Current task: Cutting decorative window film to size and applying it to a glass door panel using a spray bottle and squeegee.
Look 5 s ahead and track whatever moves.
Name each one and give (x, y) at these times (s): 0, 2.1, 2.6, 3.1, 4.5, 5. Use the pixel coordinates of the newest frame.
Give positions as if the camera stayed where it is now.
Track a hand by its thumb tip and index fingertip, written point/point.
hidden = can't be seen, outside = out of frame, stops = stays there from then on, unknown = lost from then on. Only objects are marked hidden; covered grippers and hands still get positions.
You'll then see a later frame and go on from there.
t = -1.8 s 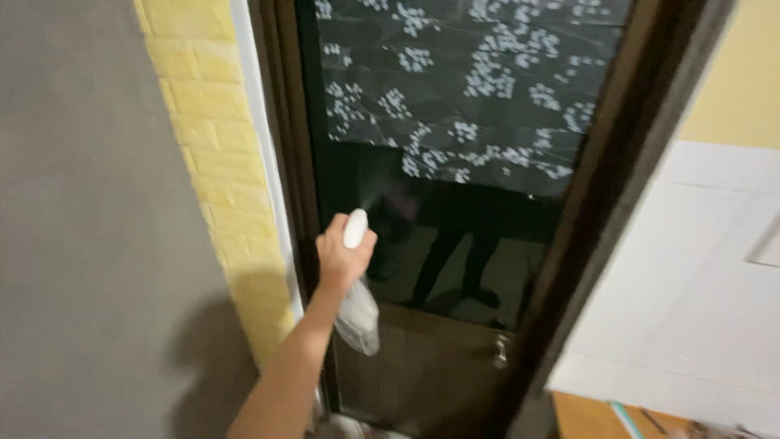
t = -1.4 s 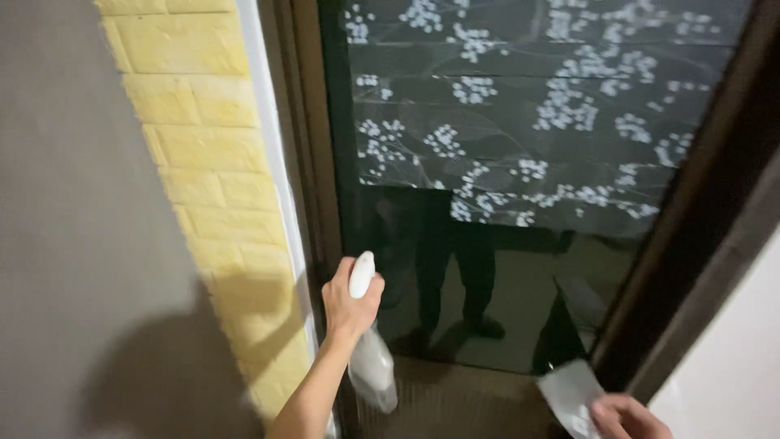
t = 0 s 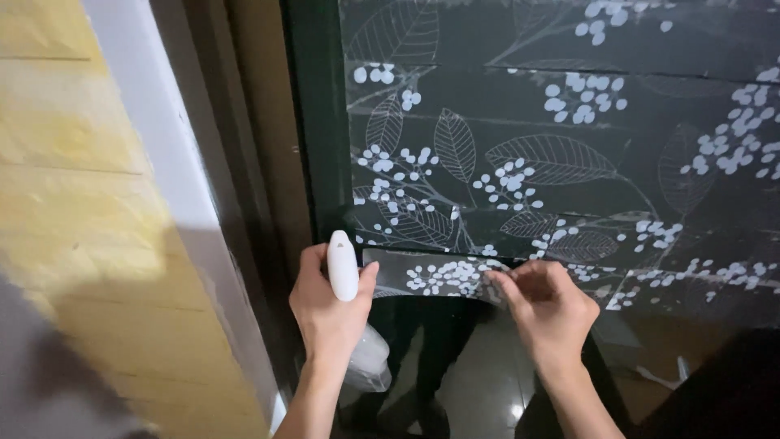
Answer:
clear spray bottle with white trigger: (358, 327) outside hidden hidden hidden hidden
small floral window film strip: (433, 276) (444, 271) (444, 271) (444, 271) (443, 286) (446, 285)
white slotted plastic scraper: hidden hidden hidden outside (391, 346) (397, 340)
left hand: (374, 267)/(336, 258) outside unknown

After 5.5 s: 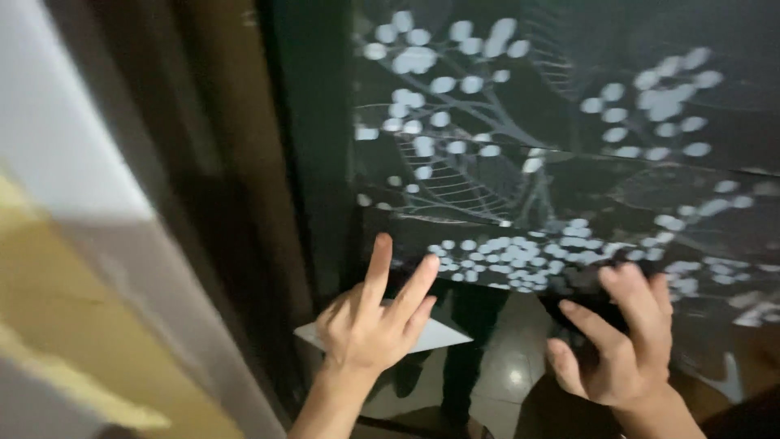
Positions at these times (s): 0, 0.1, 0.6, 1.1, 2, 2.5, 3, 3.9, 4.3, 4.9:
small floral window film strip: (469, 256) (471, 253) (473, 261) (471, 258) (470, 259) (470, 254) (469, 267) (425, 277) (448, 267) (461, 250)
white slotted plastic scraper: (390, 335) (386, 337) (404, 330) (406, 329) (412, 331) (388, 353) (380, 418) (307, 372) (349, 398) (372, 384)
left hand: (430, 305)/(434, 259) (430, 300)/(457, 280) (436, 299)/(429, 263) (434, 297)/(424, 258) (431, 296)/(422, 260) (429, 305)/(433, 263) (438, 347)/(436, 299) (391, 304)/(403, 264) (436, 337)/(446, 283) (426, 311)/(418, 268)
right hand: (560, 347)/(572, 307) (571, 337)/(586, 303) (567, 319)/(579, 280) (567, 333)/(582, 296) (624, 345)/(643, 284) (533, 282)/(579, 237) (468, 341)/(511, 284) (442, 419)/(421, 349) (474, 403)/(505, 306) (471, 358)/(507, 274)

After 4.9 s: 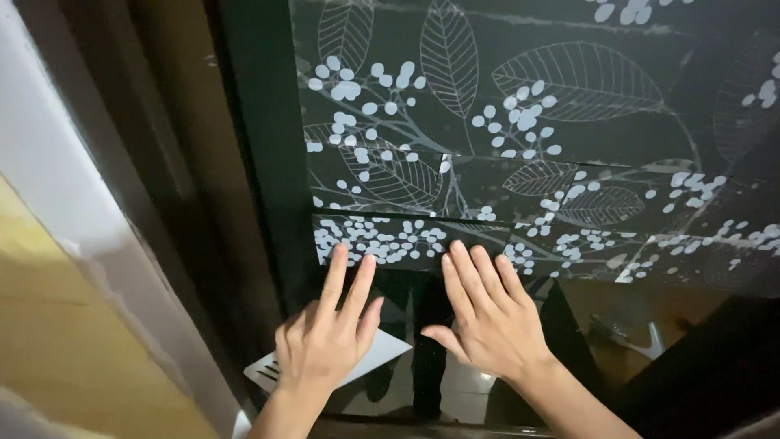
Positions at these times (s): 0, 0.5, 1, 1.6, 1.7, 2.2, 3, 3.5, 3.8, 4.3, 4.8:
white slotted plastic scraper: (335, 360) (329, 317) (332, 308) (337, 310) (334, 312) (341, 314) (341, 313) (336, 313) (333, 313) (340, 319) (338, 320)
left hand: (379, 295)/(370, 259) (368, 273)/(372, 245) (372, 273)/(374, 242) (370, 279)/(373, 249) (373, 280)/(372, 250) (373, 282)/(364, 253) (370, 279)/(366, 253) (371, 279)/(370, 253) (368, 276)/(366, 251) (369, 289)/(357, 260) (366, 288)/(357, 258)
right hand: (421, 333)/(445, 259) (439, 321)/(464, 254) (438, 319)/(476, 254) (458, 322)/(494, 256) (452, 313)/(489, 255) (457, 310)/(496, 252) (459, 310)/(499, 251) (471, 325)/(509, 270) (479, 331)/(512, 279) (479, 332)/(504, 284) (488, 313)/(512, 262)

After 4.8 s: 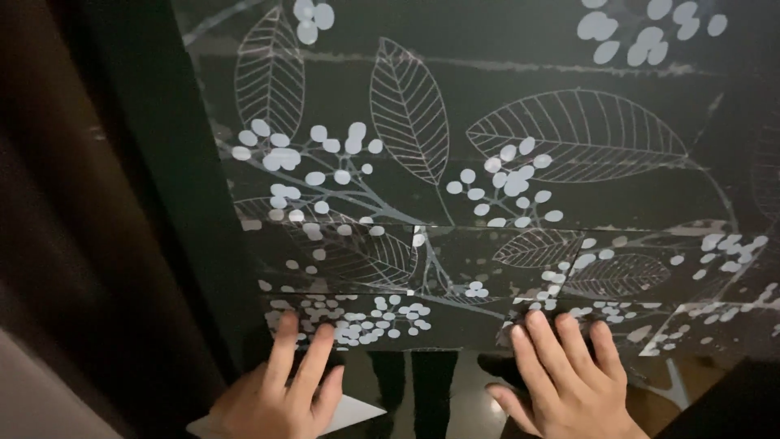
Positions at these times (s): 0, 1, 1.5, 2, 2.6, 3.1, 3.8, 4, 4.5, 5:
small floral window film strip: (384, 321) (367, 319) (375, 316) (391, 317) stops
white slotted plastic scraper: (305, 416) (348, 408) (342, 411) (311, 427) (299, 434) (295, 431) (297, 424) outside outside (226, 408)
left hand: (340, 368)/(328, 332) (330, 377)/(326, 364) (335, 368)/(320, 376) (334, 362)/(328, 322) (337, 363)/(336, 323) (339, 365)/(337, 325) (332, 369)/(332, 343) outside/(307, 375) (408, 433)/(372, 412) (226, 345)/(197, 332)
right hand: (488, 394)/(512, 329) (546, 358)/(579, 290) (545, 356)/(576, 285) (537, 380)/(560, 312) (465, 391)/(472, 333) (471, 397)/(482, 336) (489, 410)/(509, 336) (519, 436)/(531, 359) outside/(464, 427) (460, 381)/(453, 346)

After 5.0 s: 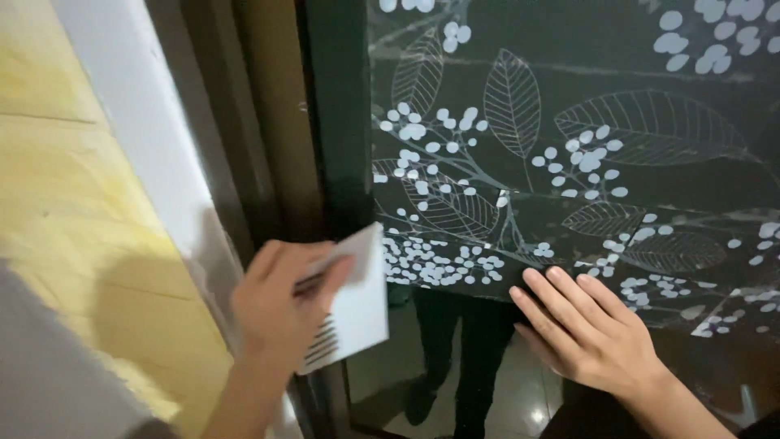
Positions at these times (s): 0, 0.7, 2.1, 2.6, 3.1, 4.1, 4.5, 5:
small floral window film strip: (463, 266) (463, 266) (449, 265) (451, 264) (477, 293) hidden hidden outside
white slotted plastic scraper: (345, 302) (373, 362) (432, 392) (457, 409) outside hidden hidden outside
left hand: (347, 260)/(330, 248) (402, 323)/(399, 299) (414, 270)/(371, 257) (411, 267)/(368, 254) (427, 323)/(417, 312) unknown
right hand: (515, 325)/(513, 292) (532, 345)/(527, 320) outside outside outside unknown

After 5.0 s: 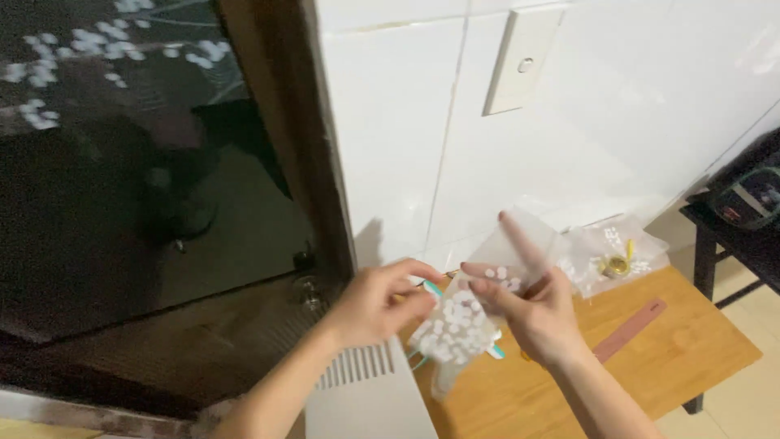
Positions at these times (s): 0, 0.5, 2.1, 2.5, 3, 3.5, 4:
clear spray bottle with white trigger: hidden (469, 361) hidden (540, 366) (473, 337) (487, 347) (487, 347)
small floral window film strip: (481, 305) (580, 272) (578, 257) (570, 296) (548, 323) (624, 333) (610, 307)
white slotted plastic scraper: (363, 393) (460, 415) hidden hidden hidden outside outside
left hand: (433, 302)/(443, 284) (447, 356)/(450, 355) unknown
right hand: (478, 284)/(505, 219) (564, 250)/(568, 167) (566, 257)/(551, 213) (574, 277)/(565, 272) (553, 314)/(542, 305) (647, 346)/(625, 339) (607, 317)/(599, 310)

